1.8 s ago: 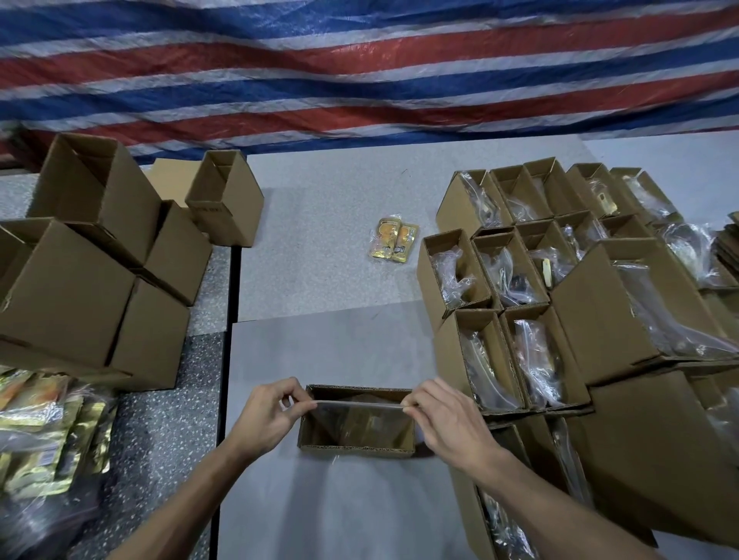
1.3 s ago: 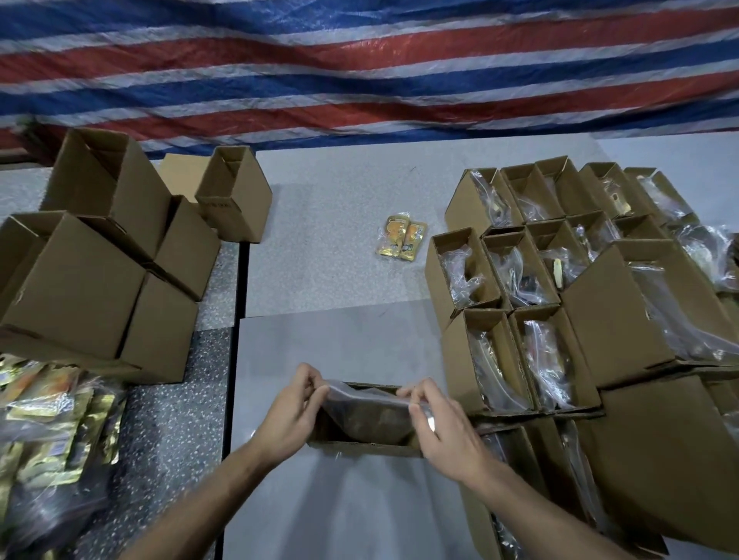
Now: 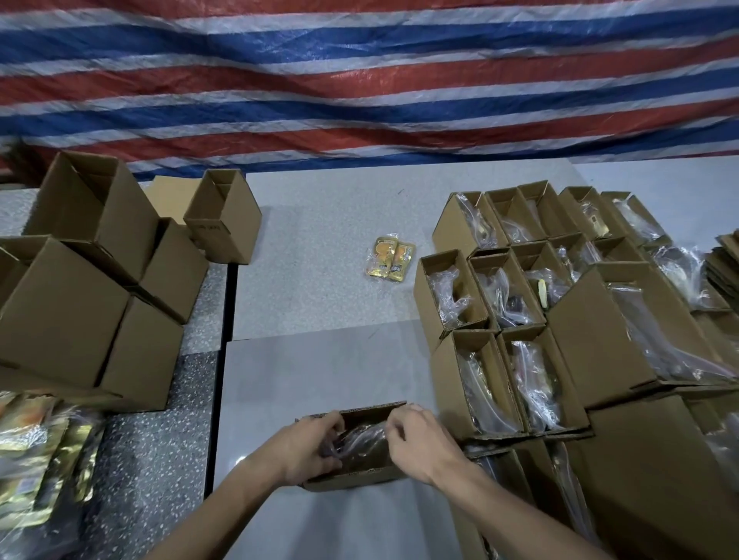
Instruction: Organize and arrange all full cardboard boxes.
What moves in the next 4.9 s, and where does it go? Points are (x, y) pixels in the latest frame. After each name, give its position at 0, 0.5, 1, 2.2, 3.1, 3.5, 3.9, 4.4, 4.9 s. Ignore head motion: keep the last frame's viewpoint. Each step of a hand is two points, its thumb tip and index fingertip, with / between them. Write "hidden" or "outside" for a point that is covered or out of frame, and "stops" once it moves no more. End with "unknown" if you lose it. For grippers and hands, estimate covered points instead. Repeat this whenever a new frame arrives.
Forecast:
clear zip bag with contents: (360, 443) (359, 443) (357, 438) (334, 451) (355, 452) (356, 452) (360, 446) (361, 453) (357, 440)
left hand: (343, 461)/(341, 441) (336, 429)/(339, 422) (330, 420)/(338, 426) (321, 437)/(320, 444) (305, 442)/(299, 447) (304, 442)/(298, 447) (307, 437)/(301, 444) (316, 434)/(324, 438) (351, 451)/(351, 440)
right hand: (392, 424)/(388, 438) (397, 433)/(385, 409) (391, 424)/(383, 403) (338, 430)/(341, 432) (393, 430)/(386, 430) (405, 427)/(390, 427) (412, 426)/(400, 427) (413, 439)/(398, 436) (379, 454)/(379, 435)

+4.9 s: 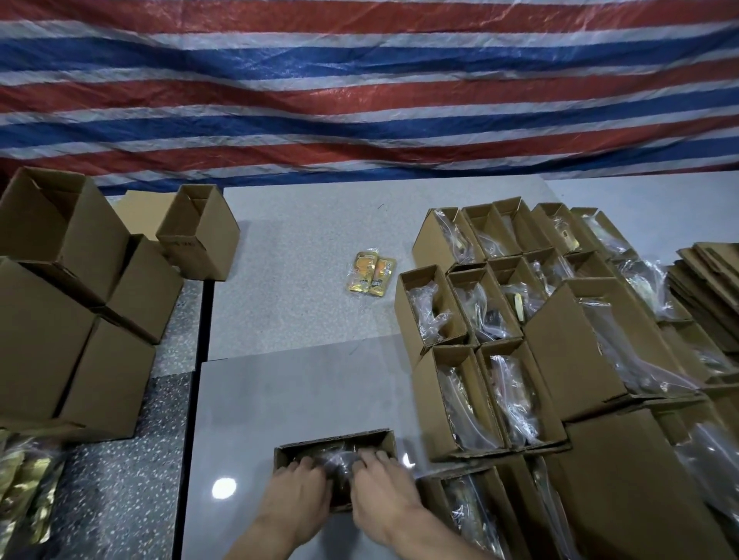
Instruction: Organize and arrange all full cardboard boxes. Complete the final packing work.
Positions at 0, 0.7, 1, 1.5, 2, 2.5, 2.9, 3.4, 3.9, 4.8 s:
small open cardboard box: (335, 466) (335, 452) (342, 432) (346, 412) (349, 388) (350, 379) (349, 380) (348, 453) (348, 468) (348, 468)
clear zip bag with contents: (337, 464) (338, 445) (347, 427) (340, 408) (346, 384) (348, 374) (350, 372) (346, 445) (331, 476) (331, 476)
clear zip bag of gold packets: (371, 274) (371, 274) (371, 274) (371, 274) (371, 274) (372, 272) (342, 302) (339, 324) (339, 400) (376, 403)
left hand: (331, 476)/(331, 463) (327, 449)/(320, 438) (330, 436)/(328, 429) (334, 320)/(331, 311) (348, 295)/(345, 300) (346, 300)/(348, 295) (317, 290)/(327, 294) (331, 289)/(329, 296) (358, 363)/(355, 356) (329, 391)/(325, 376)
right hand: (360, 478)/(360, 457) (342, 452)/(352, 440) (338, 465)/(360, 442) (382, 449)/(370, 429) (385, 419)/(381, 414) (386, 402)/(380, 400) (384, 404)/(384, 402) (383, 483)/(378, 471) (343, 381)/(345, 367) (416, 367)/(393, 379)

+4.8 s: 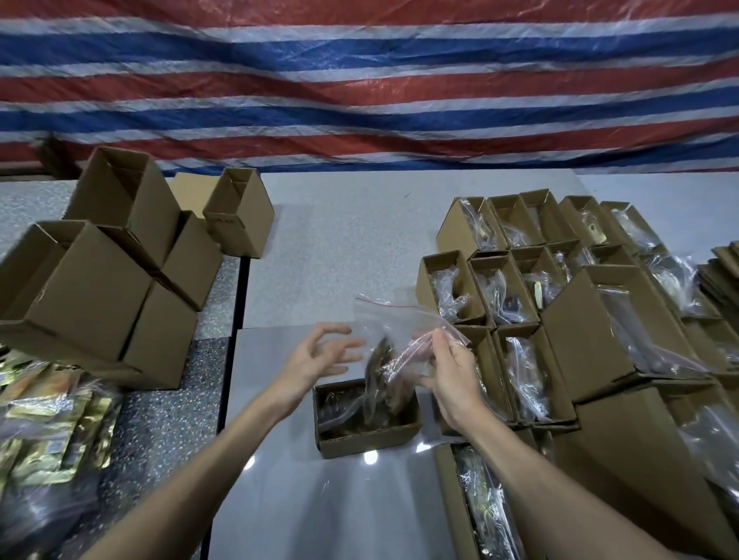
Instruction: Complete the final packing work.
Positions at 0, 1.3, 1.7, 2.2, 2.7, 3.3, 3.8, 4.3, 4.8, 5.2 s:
clear zip bag of gold packets: (395, 364) (385, 387) (375, 392) (375, 400) (372, 406) (377, 404) (388, 405) (376, 396) (388, 398) (383, 413)
left hand: (355, 346)/(350, 338) (371, 395)/(355, 382) (359, 377)/(358, 361) (360, 384)/(361, 389) (365, 390)/(364, 416) (368, 435)/(363, 403) (385, 426)/(379, 416) (387, 421)/(369, 414) (385, 426)/(361, 421) (376, 406)/(374, 422)
right hand: (433, 335)/(411, 345) (427, 389)/(390, 369) (423, 400)/(390, 386) (424, 408)/(387, 394) (395, 400)/(402, 419) (403, 398)/(396, 418) (421, 419)/(394, 419) (375, 437)/(380, 417) (390, 427)/(389, 406) (393, 391)/(395, 406)

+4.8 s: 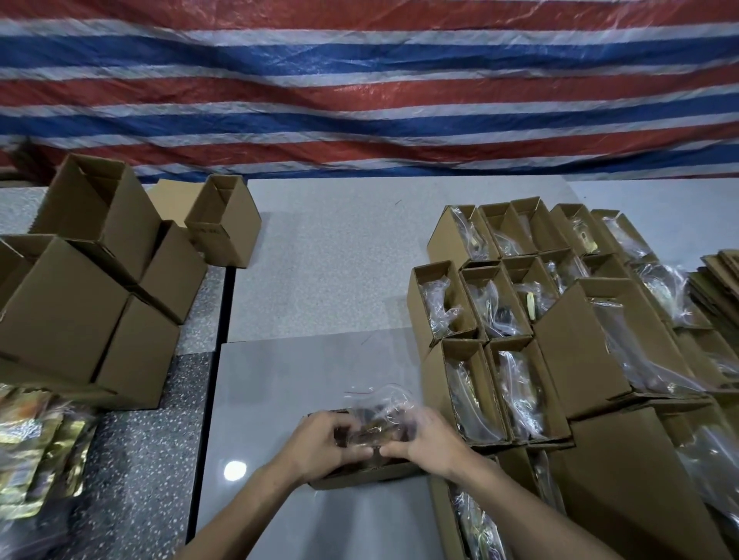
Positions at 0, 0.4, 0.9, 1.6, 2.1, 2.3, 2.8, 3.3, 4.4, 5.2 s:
clear zip bag of gold packets: (376, 423) (371, 440) (361, 442) (345, 465) (353, 462) (355, 457) (358, 456) (361, 436) (367, 465) (376, 449)
left hand: (374, 451)/(349, 445) (365, 429)/(363, 444) (334, 420)/(341, 418) (346, 434)/(346, 448) (328, 433)/(330, 447) (315, 430)/(327, 437) (309, 427)/(319, 439) (312, 407)/(317, 428) (351, 452)/(353, 429) (370, 477)/(357, 451)
right hand: (379, 451)/(378, 429) (382, 413)/(385, 428) (395, 411)/(400, 415) (347, 431)/(337, 416) (366, 432)/(370, 433) (381, 431)/(383, 433) (406, 437)/(406, 441) (407, 410)/(401, 424) (387, 461)/(386, 465) (392, 450)/(390, 453)

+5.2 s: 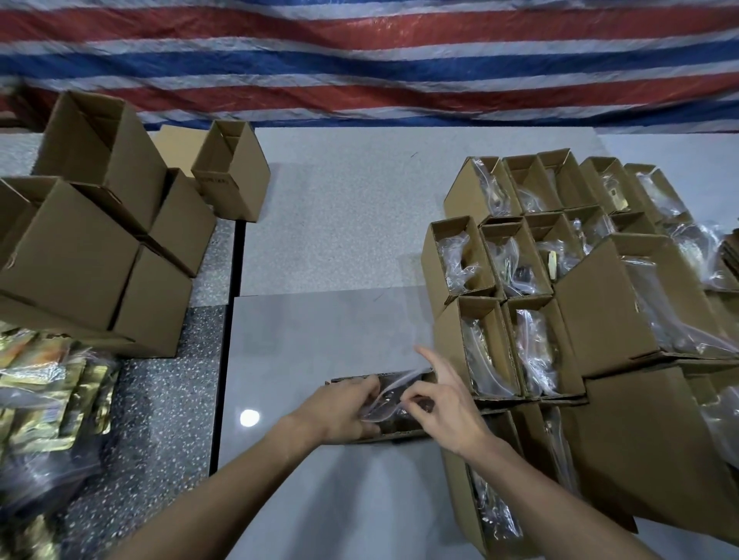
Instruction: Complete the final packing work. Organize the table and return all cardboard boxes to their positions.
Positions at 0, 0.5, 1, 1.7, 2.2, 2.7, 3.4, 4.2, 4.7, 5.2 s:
small open cardboard box: (383, 408) (383, 408) (383, 408) (383, 408) (383, 408) (382, 418) (369, 417) (362, 429) (367, 433) (371, 434)
clear zip bag of gold packets: (390, 401) (389, 401) (391, 413) (385, 407) (389, 416) (382, 429) (374, 415) stops
left hand: (384, 425)/(372, 402) (366, 383)/(371, 385) (383, 400)/(370, 406) (361, 376)/(356, 382) (354, 388)/(348, 393) (341, 427)/(341, 422) (361, 423)/(362, 404) (365, 414)/(349, 403) (355, 422)/(363, 397) (347, 420)/(361, 395)
right hand: (406, 402)/(404, 404) (410, 386)/(413, 387) (410, 400)/(407, 406) (406, 392)/(404, 397) (408, 398)/(400, 401) (403, 411)/(394, 422) (401, 398)/(392, 383) (399, 409)/(390, 393) (386, 421)/(385, 408) (395, 420)/(386, 408)

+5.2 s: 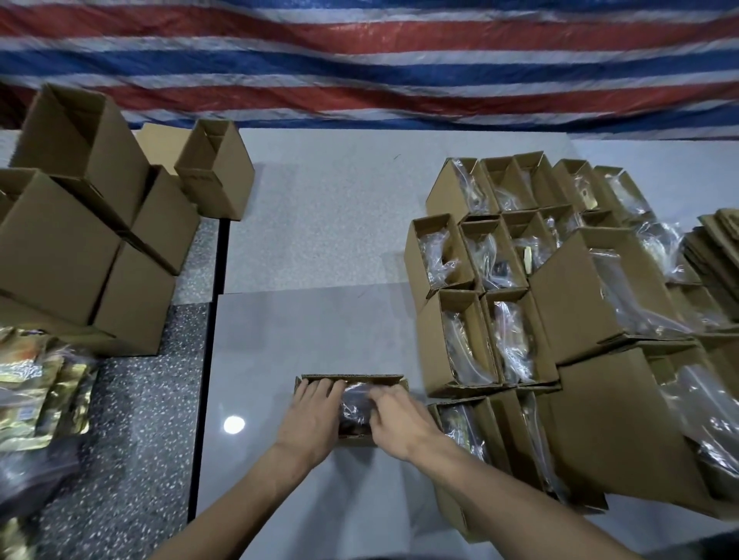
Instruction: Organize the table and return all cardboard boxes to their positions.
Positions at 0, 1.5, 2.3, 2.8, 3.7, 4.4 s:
small open cardboard box: (351, 410) (342, 398) (345, 386) (344, 389) (346, 399) (343, 268)
clear zip bag of gold packets: (356, 408) (340, 398) (343, 383) (343, 388) (345, 401) (340, 264)
left hand: (331, 410)/(345, 386) (301, 397)/(299, 423) (343, 413)/(328, 400) (325, 387)/(293, 398) (318, 407)/(312, 404) (292, 300)/(301, 282)
right hand: (378, 409)/(369, 397) (370, 392)/(393, 374) (342, 384)/(386, 374) (347, 389)/(393, 364) (361, 392)/(393, 377) (398, 251)/(400, 248)

